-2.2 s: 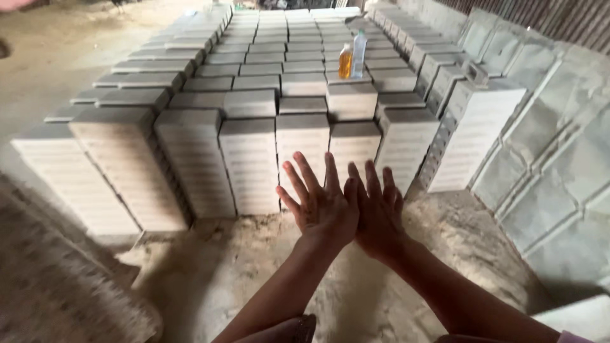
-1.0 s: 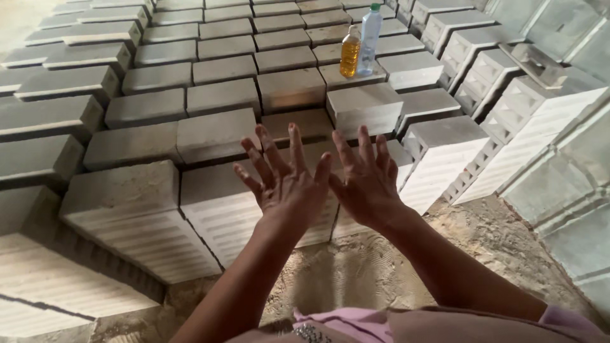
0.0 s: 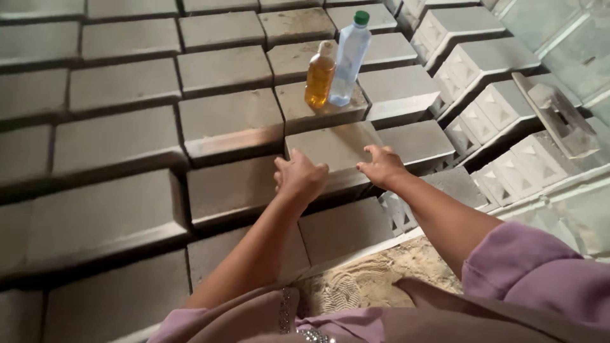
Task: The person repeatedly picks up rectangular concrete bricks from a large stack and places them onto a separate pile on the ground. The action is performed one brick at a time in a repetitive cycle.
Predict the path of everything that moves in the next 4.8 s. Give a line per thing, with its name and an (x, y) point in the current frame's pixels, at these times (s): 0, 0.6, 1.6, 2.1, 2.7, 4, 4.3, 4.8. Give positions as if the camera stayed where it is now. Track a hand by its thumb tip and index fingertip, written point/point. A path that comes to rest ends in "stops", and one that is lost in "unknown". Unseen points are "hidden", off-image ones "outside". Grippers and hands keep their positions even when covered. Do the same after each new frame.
smooth gray concrete brick: (334, 154) (314, 175) (310, 217) (309, 228) (338, 241) (458, 282) (523, 287) outside
left hand: (325, 166)/(298, 153) (303, 184)/(280, 180) (276, 230)/(273, 240) (274, 230)/(269, 242) (293, 230)/(288, 238) (441, 227)/(432, 232) (496, 233)/(469, 224) outside
right hand: (358, 166)/(368, 148) (343, 166)/(352, 147) (346, 195)/(358, 191) (345, 207)/(361, 208) (383, 216)/(386, 225) (525, 321)/outside (596, 342)/outside outside

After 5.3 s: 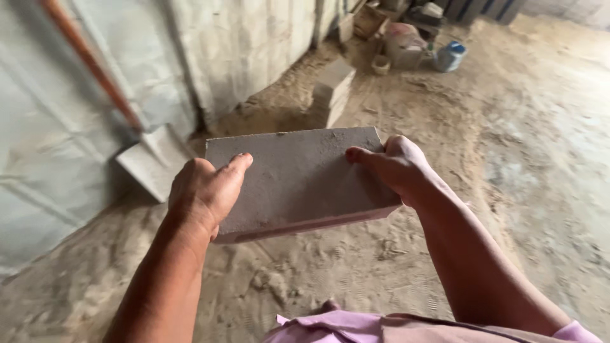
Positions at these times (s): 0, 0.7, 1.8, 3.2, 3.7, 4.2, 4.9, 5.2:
smooth gray concrete brick: (300, 181) (384, 128) (405, 56) (358, 48) (350, 54) (345, 64) (343, 71) (344, 77)
left hand: (247, 152)/(224, 193) (370, 86)/(348, 113) (399, 16)/(388, 36) (351, 31)/(347, 39) (343, 37)/(341, 43) (337, 53)/(336, 57) (330, 66)/(330, 69) (334, 70)/(334, 72)
right hand: (349, 152)/(371, 161) (434, 101)/(445, 113) (444, 16)/(447, 28) (381, 17)/(380, 18) (371, 27)/(368, 30) (365, 36)/(365, 40) (366, 41)/(365, 44) (365, 48)/(364, 52)

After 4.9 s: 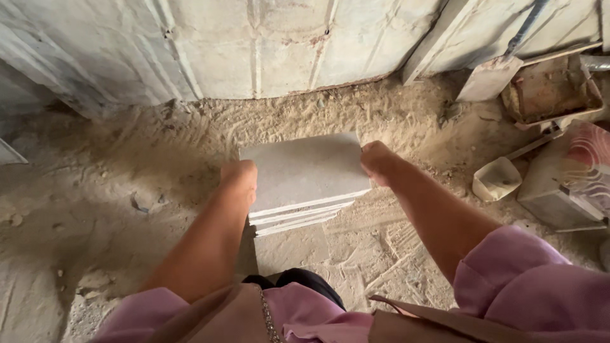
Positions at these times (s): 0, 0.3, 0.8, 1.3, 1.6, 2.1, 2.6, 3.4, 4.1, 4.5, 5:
smooth gray concrete brick: (305, 173) (304, 182) (296, 190) (296, 190) (296, 190) hidden hidden hidden hidden hidden hidden
left hand: (248, 167)/(251, 169) (250, 179)/(254, 180) (255, 155)/(226, 144) (206, 85)/(115, 59) unknown
right hand: (366, 161)/(358, 165) (362, 169)/(357, 172) (320, 156)/(335, 136) (192, 214)/(186, 102) outside unknown

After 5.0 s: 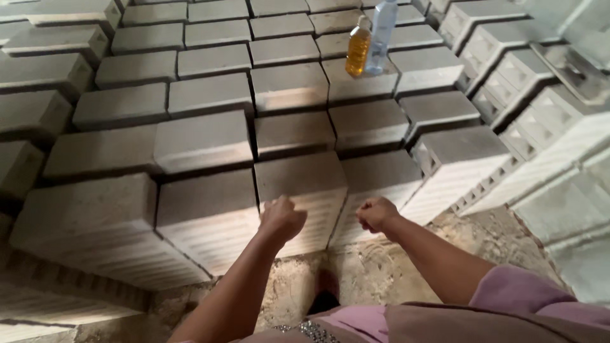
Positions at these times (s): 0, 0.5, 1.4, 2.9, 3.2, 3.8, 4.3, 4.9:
gray concrete brick with crumbly top: (84, 213) (84, 213) (84, 213) (84, 213) (235, 238) (234, 211) (249, 176) (303, 122)
left hand: (303, 215)/(289, 205) (284, 246)/(277, 254) (238, 255)/(236, 271) (209, 259)/(183, 267) (209, 247)/(180, 257) (206, 221)/(196, 235) (224, 179)/(212, 194) (281, 133)/(274, 152)
right hand: (356, 212)/(358, 215) (342, 230)/(343, 223) (298, 237)/(297, 227) (288, 233)/(296, 235) (280, 220)/(285, 223) (281, 204)/(284, 202) (298, 177)/(299, 179) (358, 142)/(370, 154)

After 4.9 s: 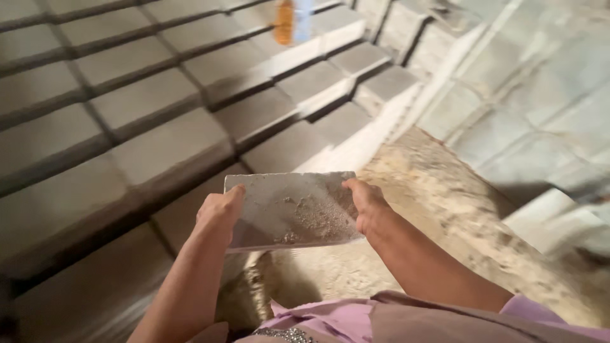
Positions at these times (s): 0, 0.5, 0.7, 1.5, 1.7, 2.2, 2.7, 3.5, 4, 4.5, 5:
gray concrete brick with crumbly top: (292, 210) (370, 221) (389, 226) (482, 301) outside outside outside outside outside outside outside
left hand: (240, 189)/(231, 212) (329, 171)/(312, 191) (363, 167)/(343, 184) (493, 237)/(463, 238) (551, 282)/(512, 281) outside outside outside outside outside outside
right hand: (344, 183)/(354, 190) (428, 217)/(431, 227) (454, 238)/(455, 255) outside outside outside outside outside outside outside outside

